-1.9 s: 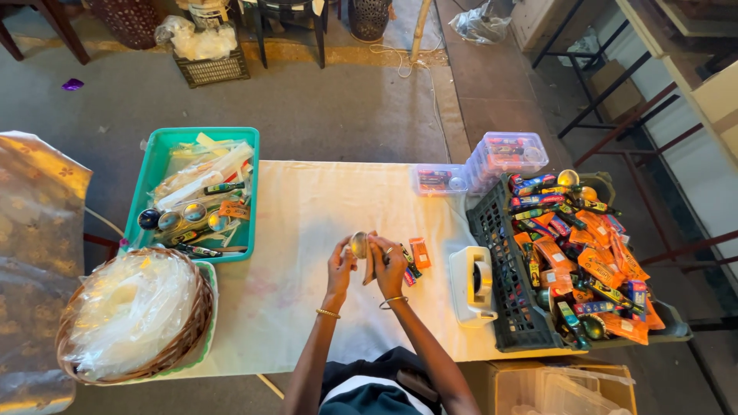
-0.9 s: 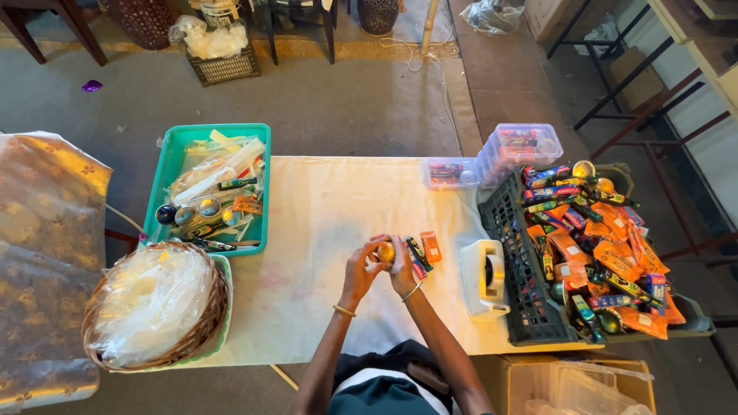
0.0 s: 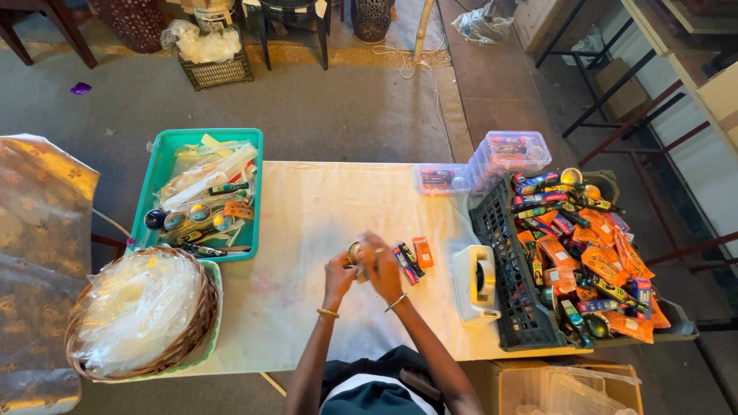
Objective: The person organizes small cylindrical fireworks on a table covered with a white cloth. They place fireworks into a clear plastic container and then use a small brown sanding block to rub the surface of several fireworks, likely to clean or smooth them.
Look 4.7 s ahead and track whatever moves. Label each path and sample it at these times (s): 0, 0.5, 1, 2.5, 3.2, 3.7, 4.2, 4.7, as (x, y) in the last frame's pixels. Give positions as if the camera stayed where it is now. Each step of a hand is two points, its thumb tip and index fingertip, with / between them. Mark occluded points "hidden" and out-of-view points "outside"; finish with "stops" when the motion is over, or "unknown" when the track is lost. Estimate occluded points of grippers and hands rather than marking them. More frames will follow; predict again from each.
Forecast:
round silver and gold firework: (355, 251) (374, 257) (368, 257) (341, 265) (331, 258) stops
brown sanding pad: (364, 265) (380, 263) (374, 262) (392, 274) (385, 262) (387, 256) (396, 254) (398, 261)
red and blue firework box: (406, 265) (406, 265) (406, 265) hidden (391, 284) (379, 251) (386, 267) (381, 265)
left hand: (364, 262)/(359, 257) (369, 268)/(372, 251) (364, 268)/(368, 245) (351, 276)/(344, 263) (353, 286)/(345, 267) (378, 268)/(372, 262) (381, 273)/(382, 282) (374, 270)/(370, 261)
right hand: (368, 249)/(368, 236) (384, 240)/(370, 246) (378, 242)/(369, 240) (399, 256)/(401, 249) (389, 266)/(400, 249) (396, 243)/(390, 234) (400, 240)/(404, 238) (391, 245)/(393, 254)

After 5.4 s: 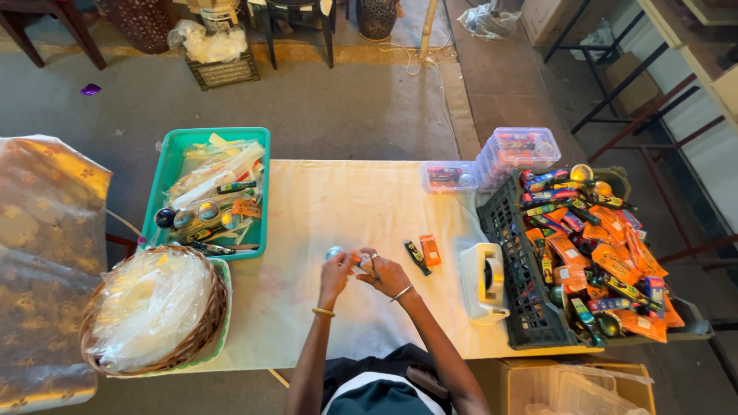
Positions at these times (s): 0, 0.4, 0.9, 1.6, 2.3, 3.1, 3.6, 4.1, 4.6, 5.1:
brown sanding pad: (366, 264) (371, 264) (377, 270) (373, 260) (382, 251) (386, 250) (369, 269) (367, 263) (368, 270) (366, 273)
red and blue firework box: (356, 261) (366, 266) (373, 274) (365, 268) (347, 254) (360, 256) (340, 250) (352, 271) stops
left hand: (352, 250)/(354, 259) (360, 253)/(360, 253) (363, 262)/(366, 255) (354, 254)/(357, 249) (354, 257)/(354, 250) (380, 270)/(372, 266) (354, 256)/(351, 256) (360, 265)/(365, 267) (360, 261)/(361, 267) (345, 257)/(349, 274)
right hand: (355, 276)/(363, 255) (362, 275)/(371, 260) (365, 282)/(366, 274) (358, 266)/(371, 256) (377, 248)/(384, 244) (379, 249)/(387, 252) (372, 259)/(377, 252) (376, 254)/(380, 234) (365, 262)/(368, 262) (361, 270)/(369, 274)

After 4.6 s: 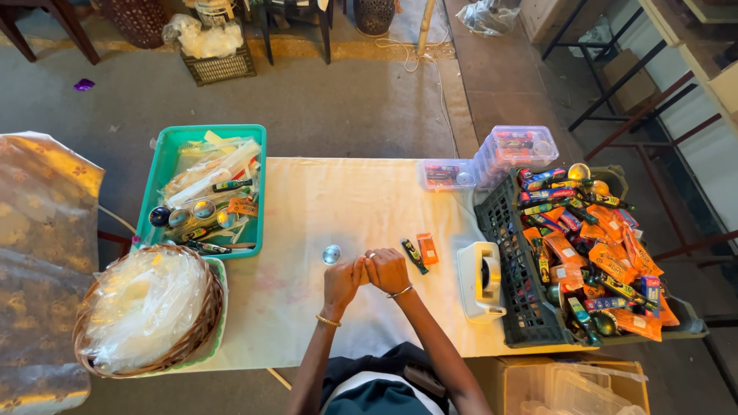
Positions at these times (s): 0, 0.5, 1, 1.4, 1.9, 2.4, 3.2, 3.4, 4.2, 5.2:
brown sanding pad: (367, 267) (364, 271) (374, 251) (388, 249) (385, 239) (374, 245) (345, 250) (371, 247) (391, 251) (377, 251)
red and blue firework box: (350, 271) (349, 274) (366, 265) (384, 277) (373, 261) (364, 244) (342, 240) (371, 251) (384, 257) (363, 258)
left hand: (359, 258)/(360, 265) (343, 255)/(347, 272) (364, 261)/(362, 260) (379, 277)/(379, 285) (375, 267)/(371, 271) (365, 264)/(353, 258) (359, 268)/(360, 270) (371, 275)/(367, 276) (371, 265)/(375, 275) (361, 261)/(354, 255)
right hand: (364, 260)/(367, 260) (359, 268)/(368, 272) (376, 246)/(380, 251) (397, 241)/(395, 251) (392, 240)/(383, 243) (361, 257)/(362, 246) (349, 270)/(340, 258) (364, 256)/(355, 250) (398, 238)/(394, 236) (376, 245)/(373, 251)

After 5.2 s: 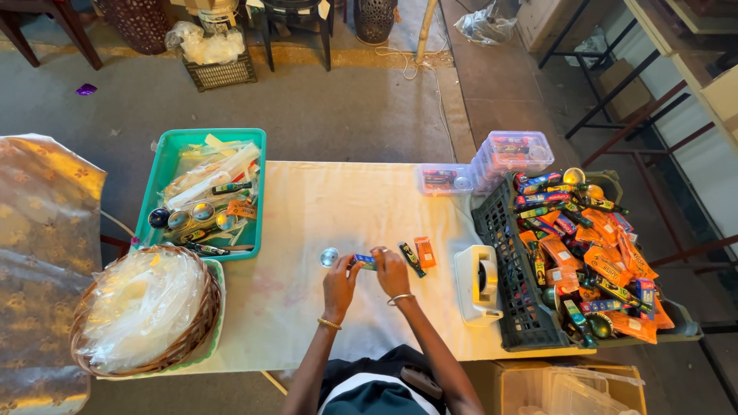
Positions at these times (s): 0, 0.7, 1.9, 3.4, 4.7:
brown sanding pad: (378, 254) (360, 268) (364, 253) (393, 259) (350, 252)
red and blue firework box: (364, 261) (352, 263) (344, 261) (308, 262) (308, 262)
left hand: (363, 264)/(356, 258) (348, 261)/(349, 259) (343, 261)/(350, 259) (338, 280)/(328, 266) (338, 260)/(350, 268)
right hand: (378, 248)/(374, 254) (356, 274)/(356, 252) (368, 257)/(369, 245) (395, 273)/(404, 256) (357, 264)/(352, 252)

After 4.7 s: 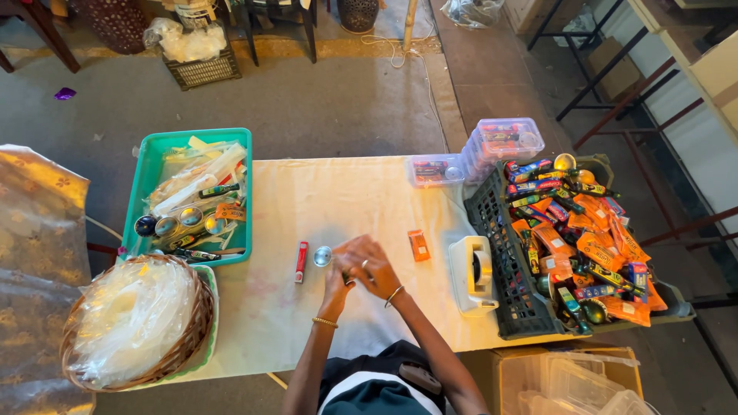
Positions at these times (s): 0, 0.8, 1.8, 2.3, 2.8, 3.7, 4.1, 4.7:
brown sanding pad: (349, 250) (363, 270) (375, 258) (369, 259) (376, 248) (384, 269) (395, 259) (393, 258)
black and green bottle-shaped firework: hidden (362, 279) (354, 250) (347, 256) (371, 275) (367, 267) (368, 270) (385, 266)
left hand: (338, 258)/(351, 266) (355, 265)/(355, 267) (352, 262)/(344, 252) (353, 260)/(356, 254) (376, 282)/(376, 267) (360, 268)/(363, 258) (356, 264)/(362, 276) (379, 276)/(377, 278)
right hand: (356, 262)/(351, 250) (367, 257)/(369, 268) (380, 247)/(372, 251) (365, 257)/(370, 255) (370, 256)/(378, 241) (385, 248)/(386, 255) (403, 246)/(393, 249) (399, 241)/(390, 243)

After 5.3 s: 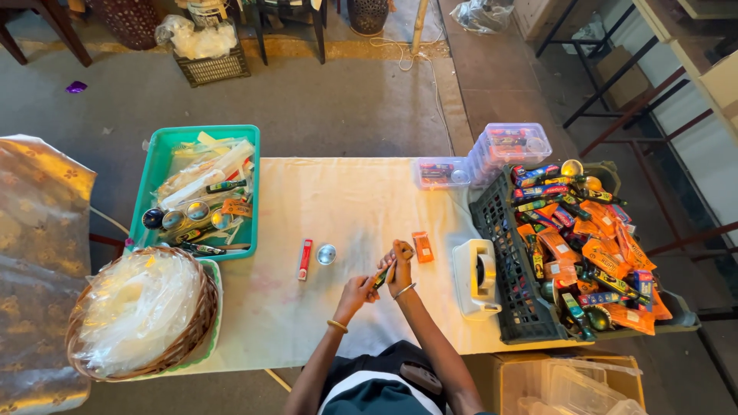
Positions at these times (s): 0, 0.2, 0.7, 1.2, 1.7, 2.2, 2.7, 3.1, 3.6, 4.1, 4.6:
brown sanding pad: (399, 255) (417, 250) (396, 253) (393, 253) (368, 268) (364, 272) (361, 273) (371, 271) (378, 265) (397, 277) (405, 254)
black and green bottle-shaped firework: (381, 277) (390, 271) (380, 269) (372, 265) (366, 247) (359, 265) (358, 266) (357, 266) (363, 272) (377, 273) (334, 252)
left hand: (377, 275)/(380, 287) (385, 278)/(381, 274) (368, 265)/(378, 283) (362, 265)/(365, 271) (347, 250)/(342, 235) (360, 263)/(356, 261) (357, 263)/(354, 265) (346, 259)/(348, 254) (350, 264)/(354, 276) (361, 279)/(356, 276) (340, 280)/(350, 282)
right hand: (397, 241)/(395, 256) (414, 239)/(408, 253) (390, 241)/(392, 240) (392, 240)/(388, 246) (358, 266)/(360, 263) (354, 276)/(366, 266) (362, 274)/(366, 267) (353, 283)/(362, 278) (369, 256)/(375, 254) (395, 254)/(392, 264) (399, 259)/(414, 242)

